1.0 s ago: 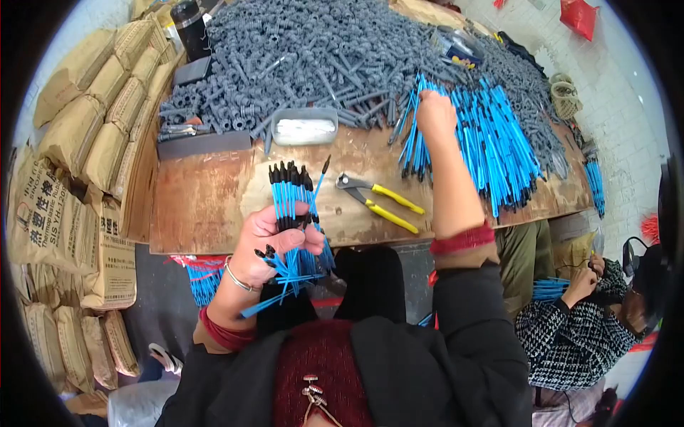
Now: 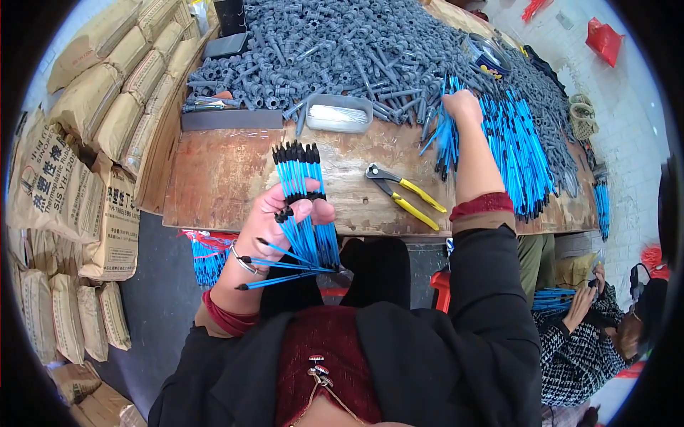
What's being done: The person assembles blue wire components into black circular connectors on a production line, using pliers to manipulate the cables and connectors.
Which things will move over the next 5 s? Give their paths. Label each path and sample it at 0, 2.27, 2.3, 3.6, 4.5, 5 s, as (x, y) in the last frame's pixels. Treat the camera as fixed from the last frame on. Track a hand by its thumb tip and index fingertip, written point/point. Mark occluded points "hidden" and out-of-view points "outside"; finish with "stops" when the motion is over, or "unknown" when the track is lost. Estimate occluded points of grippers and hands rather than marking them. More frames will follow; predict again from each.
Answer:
bundle of blue ribs with black tips: (305, 208) (320, 235) (319, 235) (318, 232) stops
left hand: (306, 209)/(313, 196) (327, 227)/(334, 218) (326, 229)/(333, 219) (329, 229)/(334, 218) (324, 233)/(332, 220) (326, 234)/(332, 219)
right hand: (452, 100)/(459, 100) (398, 153)/(402, 136) (393, 140)/(396, 124) (347, 87)/(343, 82) (361, 229)/(360, 225) (358, 219)/(354, 213)

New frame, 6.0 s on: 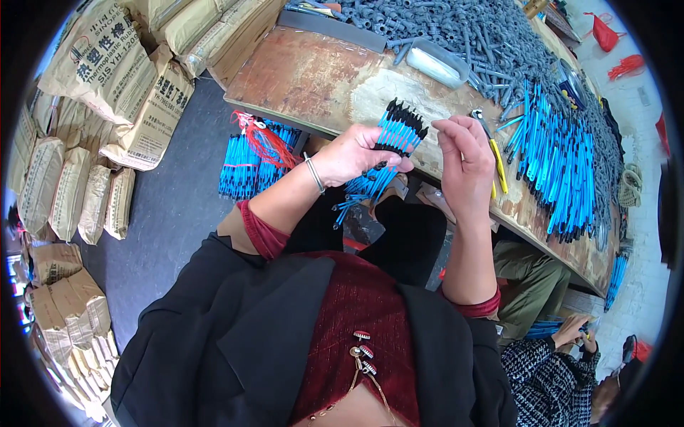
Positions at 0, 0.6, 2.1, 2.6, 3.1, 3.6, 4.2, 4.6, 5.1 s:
thin metal wire: (427, 125) (429, 116) (419, 115) (409, 108) (396, 135) (386, 158) (386, 153) (393, 145) (394, 145)
left hand: (398, 158)/(411, 147) (397, 157)/(410, 147) (396, 159)/(409, 148) (397, 157)/(408, 147) (395, 165)/(409, 153) (396, 174)/(410, 167) (394, 174)/(406, 167) (403, 170)/(414, 164) (401, 170)/(413, 163)
right hand: (444, 132)/(440, 124) (448, 126)/(443, 117) (438, 124)/(433, 113) (433, 120)/(426, 107) (454, 102)/(463, 68) (439, 59)/(439, 58) (469, 67)/(459, 68) (470, 164)/(466, 149) (473, 169)/(468, 150)

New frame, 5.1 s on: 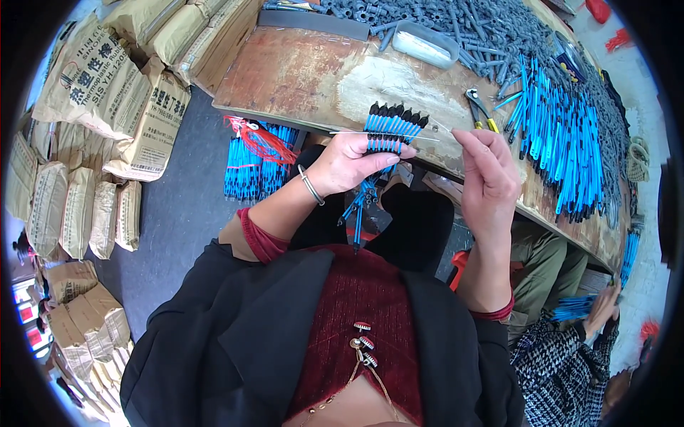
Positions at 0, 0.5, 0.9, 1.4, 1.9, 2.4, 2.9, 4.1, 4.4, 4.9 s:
thin metal wire: (440, 126) (439, 127) (438, 127) (434, 124) (427, 118) (414, 117) (416, 118) (406, 126) (400, 123) (396, 119)
right hand: (469, 153)/(460, 134) (470, 153)/(459, 131) (463, 142)/(454, 128) (448, 139)/(444, 126) (441, 130)/(433, 114) (435, 126)/(424, 111) (435, 130)/(429, 112) (418, 145)/(417, 123) (413, 136)/(410, 117) (410, 136)/(407, 112)

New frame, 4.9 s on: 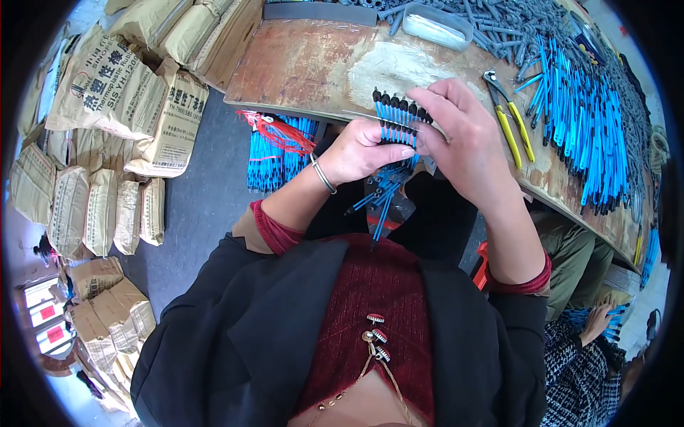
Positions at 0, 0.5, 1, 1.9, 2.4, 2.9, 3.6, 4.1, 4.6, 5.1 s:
bundle of blue ribs with black tips: (398, 144) (398, 142) (399, 141) (395, 87) (380, 164) (387, 169) (394, 180) (390, 177) (389, 174) (386, 169)
thin metal wire: (387, 121) (393, 119) (398, 119) (377, 174) (361, 215) (368, 222) (377, 232) (365, 226) (365, 222) (364, 216)
thin metal wire: (406, 105) (406, 104) (408, 103) (405, 139) (403, 166) (408, 178) (420, 189) (406, 189) (406, 187) (406, 181)
thin metal wire: hidden hidden hidden hidden hidden hidden (451, 122) (443, 113) (436, 107) (432, 101)
left hand: (409, 154)/(421, 149) (413, 150)/(422, 142) (410, 148)/(421, 139) (410, 68)/(422, 56) (380, 190)/(402, 176) (382, 190)/(403, 186) (391, 196)/(414, 194) (385, 193)/(405, 197) (385, 194)/(405, 196) (385, 189)/(405, 190)
right hand: (423, 122)/(417, 97) (419, 117)/(416, 93) (435, 113)/(437, 91) (534, 101)/(535, 79) (440, 21)/(442, 18) (458, 14)/(458, 13) (468, 137)/(461, 124) (460, 122)/(453, 111) (452, 113)/(443, 106) (448, 108)/(442, 100)

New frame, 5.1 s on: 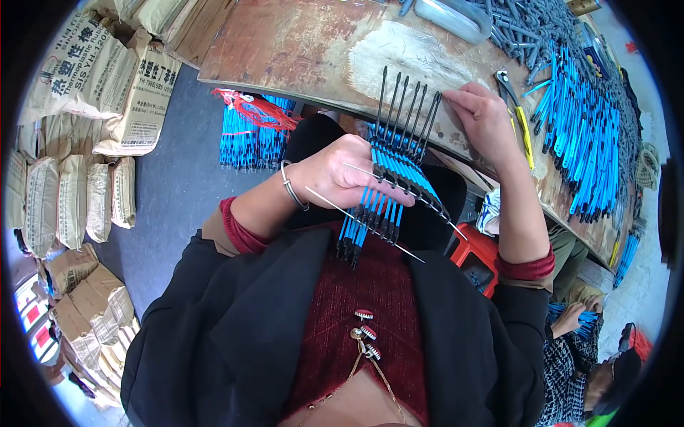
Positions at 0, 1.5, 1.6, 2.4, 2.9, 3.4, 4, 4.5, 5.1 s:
bundle of blue ribs with black tips: (391, 174) (389, 162) (389, 162) (387, 161) (392, 159) (393, 157) (391, 153) stops
thin metal wire: (364, 225) (380, 208) (380, 207) (371, 202) (375, 197) (376, 193) (374, 188) (371, 192) (370, 183)
thin metal wire: (413, 189) (422, 173) (422, 173) (416, 167) (418, 164) (421, 160) (421, 153) (417, 158) (414, 148)
thin metal wire: (438, 94) (437, 86) (436, 85) (424, 89) (441, 98) (442, 98) (431, 89) (422, 88) (417, 82)
left hand: (388, 195)/(410, 199) (396, 185)/(415, 180) (396, 184)/(415, 179) (390, 188)/(409, 184) (388, 187)/(410, 182) stops
right hand: (455, 104)/(449, 94) (461, 99)/(448, 85) (461, 98)/(447, 85) (451, 96)/(428, 80) (461, 99)/(441, 91) (464, 99)/(441, 90) (453, 90)/(432, 81) (444, 86)/(420, 77) (439, 80)/(417, 73)

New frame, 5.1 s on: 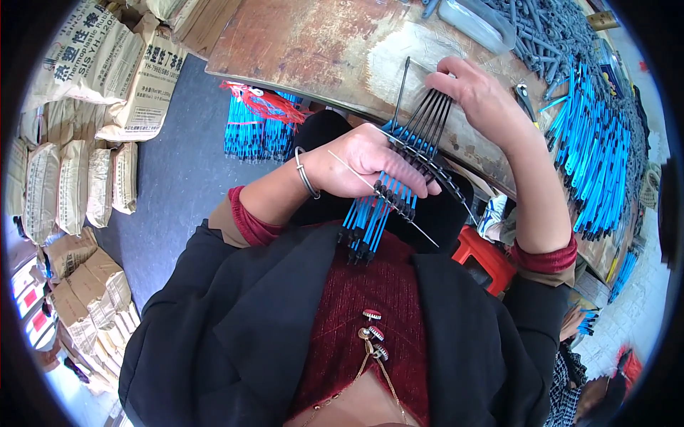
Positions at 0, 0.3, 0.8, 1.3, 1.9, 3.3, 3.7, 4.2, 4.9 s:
bundle of blue ribs with black tips: (404, 162) (400, 163) (383, 276) (393, 225) (395, 220) (397, 195) (400, 191) (390, 199) (393, 202)
thin metal wire: (384, 197) (383, 186) (340, 348) (392, 208) (420, 180) (418, 163) (423, 161) (402, 166) (411, 166)
thin metal wire: (432, 164) (429, 153) (390, 349) (418, 194) (428, 178) (427, 159) (427, 157) (414, 159) (423, 162)
thin metal wire: (436, 91) (427, 87) (368, 170) hidden hidden hidden hidden hidden hidden
gray plastic tubular connector: hidden hidden hidden hidden hidden hidden hidden (349, 29) (383, 146)
left hand: (405, 200)/(424, 196) (402, 195)/(418, 192) (370, 299)/(387, 300) (400, 244)/(414, 236) (390, 236)/(402, 202) outside outside (346, 41)/(350, 25) (367, 143)/(392, 114)
right hand: (459, 90)/(437, 81) (451, 89)/(423, 78) (406, 196)/(380, 188) (398, 240)/(389, 206) (379, 207)/(426, 188) (391, 177)/(406, 168) (394, 177)/(408, 170) (381, 185)/(398, 176) (385, 188)/(402, 175)

